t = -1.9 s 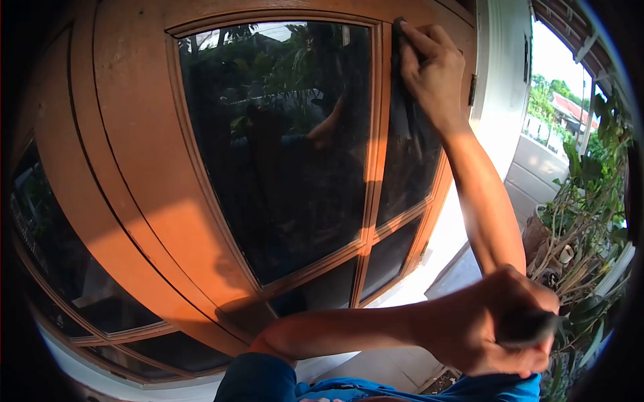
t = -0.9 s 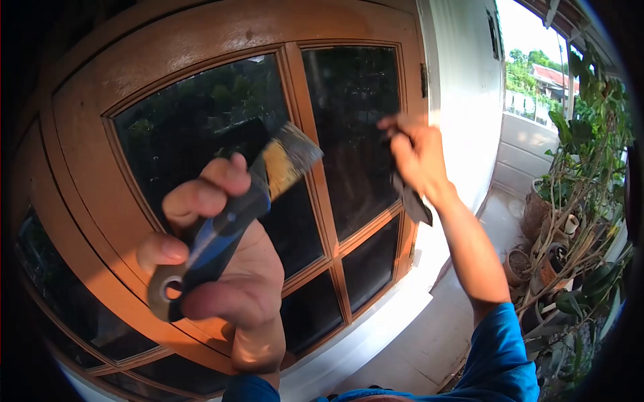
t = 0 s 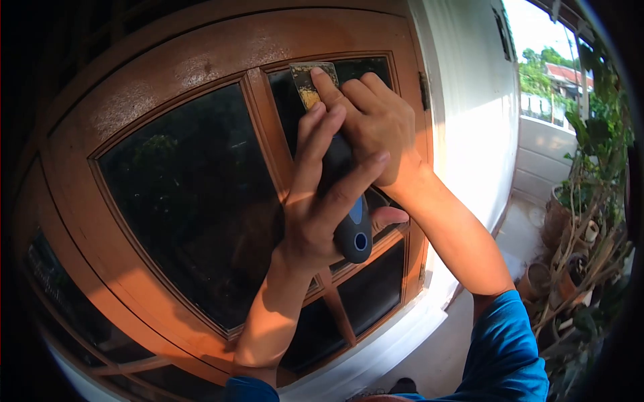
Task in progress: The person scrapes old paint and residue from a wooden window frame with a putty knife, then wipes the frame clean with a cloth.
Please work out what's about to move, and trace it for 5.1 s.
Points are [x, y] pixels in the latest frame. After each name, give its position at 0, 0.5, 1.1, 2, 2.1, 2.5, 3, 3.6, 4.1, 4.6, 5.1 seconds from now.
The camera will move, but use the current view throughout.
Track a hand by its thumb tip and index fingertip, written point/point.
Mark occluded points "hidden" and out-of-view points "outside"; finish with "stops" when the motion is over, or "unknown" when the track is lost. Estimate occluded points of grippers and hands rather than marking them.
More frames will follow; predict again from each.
putty knife with black and blue handle: [332, 146] [345, 119] [346, 115] [291, 267] [273, 286] [302, 281] [320, 267] [310, 295] [300, 298] [290, 314] [333, 312]
dark grey cloth: hidden hidden hidden [329, 94] [373, 84] [309, 80] [292, 101] [268, 121] [274, 105] [324, 80] [419, 200]
left hand: [406, 221]/[384, 152] [407, 157]/[380, 107] [402, 136]/[379, 101] [349, 308]/[324, 294] [320, 327]/[297, 308] [336, 324]/[320, 302] [357, 306]/[342, 287] [352, 327]/[334, 313] [339, 330]/[320, 316] [320, 351]/[302, 331] [346, 351]/[341, 328]
right hand: [332, 117]/[318, 76] [328, 96]/[317, 65] [324, 89]/[313, 60] [329, 39]/[332, 41] [380, 34]/[382, 31] [324, 23]/[326, 23] [290, 35]/[291, 38] [253, 49]/[254, 49] [248, 60]/[262, 54] [318, 38]/[323, 38] [423, 173]/[430, 173]

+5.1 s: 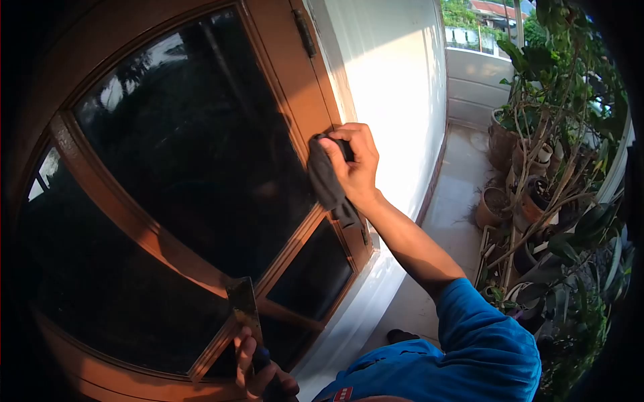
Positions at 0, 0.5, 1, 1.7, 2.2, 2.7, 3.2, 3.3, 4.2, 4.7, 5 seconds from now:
putty knife with black and blue handle: [258, 347] [335, 298] [361, 278] [382, 293] [372, 293] [368, 294] [372, 286] [373, 285] [380, 269] [384, 258] [392, 264]
dark grey cloth: [326, 176] [356, 227] [359, 230] [420, 326] [401, 268] [377, 259] [377, 233] [377, 232] [386, 215] [433, 287] [432, 292]
left hand: [290, 383]/[271, 365] [359, 334]/[344, 312] [386, 307]/[368, 288] [399, 310]/[402, 305] [390, 305]/[391, 299] [386, 305]/[388, 299] [393, 297]/[394, 290] [394, 296]/[395, 289] [413, 288]/[406, 276] [406, 273]/[408, 265] [405, 275]/[408, 271]
right hand: [324, 139]/[333, 137] [358, 230]/[359, 211] [361, 232]/[359, 211] [411, 317]/[401, 323] [395, 276]/[400, 269] [364, 255]/[365, 254] [368, 236]/[366, 230] [367, 235]/[365, 227] [366, 223]/[358, 206] [425, 273]/[413, 286] [415, 281]/[406, 280]

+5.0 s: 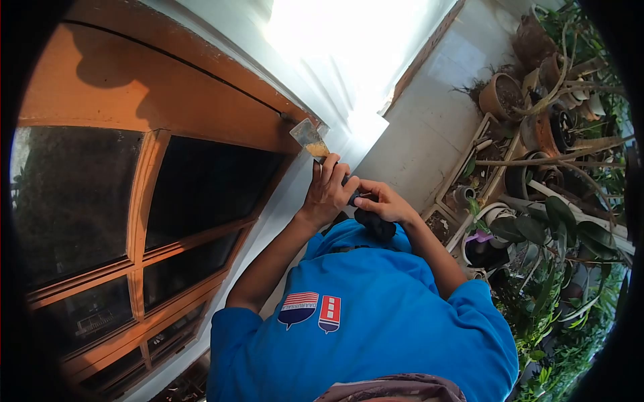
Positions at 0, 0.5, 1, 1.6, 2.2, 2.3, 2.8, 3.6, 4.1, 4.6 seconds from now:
putty knife with black and blue handle: [329, 165] [315, 162] [296, 158] [290, 157] [292, 158] [291, 158] [292, 161] [313, 160] stops
dark grey cloth: [376, 223] [351, 230] [321, 235] [310, 233] [310, 234] [311, 235] [312, 235] [328, 234] [327, 224] [320, 223]
left hand: [346, 184]/[351, 181] [324, 186]/[333, 180] [305, 185]/[309, 178] [299, 181]/[300, 176] [303, 183]/[301, 178] [304, 181]/[300, 176] [302, 184]/[303, 177] [321, 186]/[324, 179] [323, 179]/[326, 174] [319, 178]/[320, 174]
right hand: [355, 202]/[345, 192] [337, 200]/[320, 187] [306, 198]/[293, 194] [297, 199]/[285, 197] [300, 198]/[288, 195] [301, 197]/[289, 195] [301, 199]/[290, 199] [316, 190]/[308, 189] [318, 183]/[314, 180] [312, 183]/[311, 176]

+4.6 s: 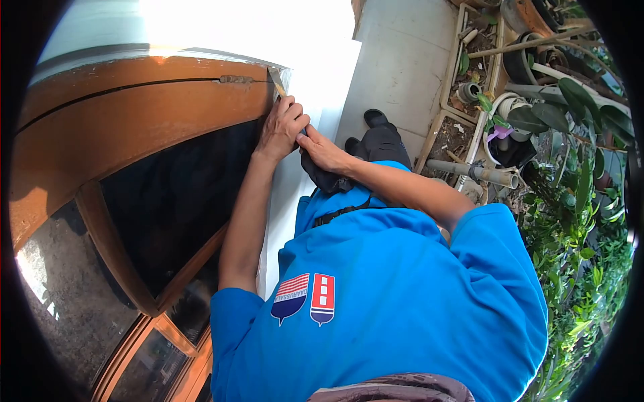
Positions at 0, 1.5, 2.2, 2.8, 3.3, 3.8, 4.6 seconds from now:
putty knife with black and blue handle: [289, 108] [290, 107] [291, 108] [272, 110] [264, 110] [258, 113] [251, 116]
dark grey cloth: [325, 177] [326, 166] [326, 169] [314, 184] [310, 185] [309, 192] [308, 199]
left hand: [302, 128]/[302, 124] [302, 125]/[303, 121] [303, 126]/[303, 123] [289, 131]/[288, 127] [282, 130]/[279, 128] [279, 133]/[275, 131] [274, 139]/[272, 132]
right hand: [297, 137]/[294, 130] [297, 134]/[302, 126] [298, 131]/[300, 128] [282, 143]/[289, 140] [274, 144]/[281, 137] [270, 148]/[277, 139] [265, 154]/[269, 138]

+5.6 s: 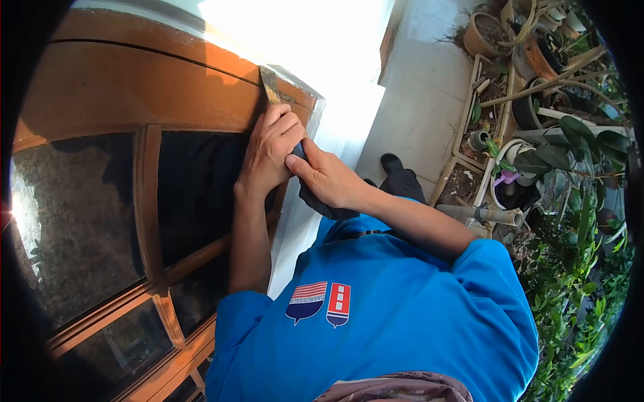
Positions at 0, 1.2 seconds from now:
dark grey cloth: [322, 205] [310, 214]
right hand: [290, 158]/[297, 155] [276, 163]/[283, 152]

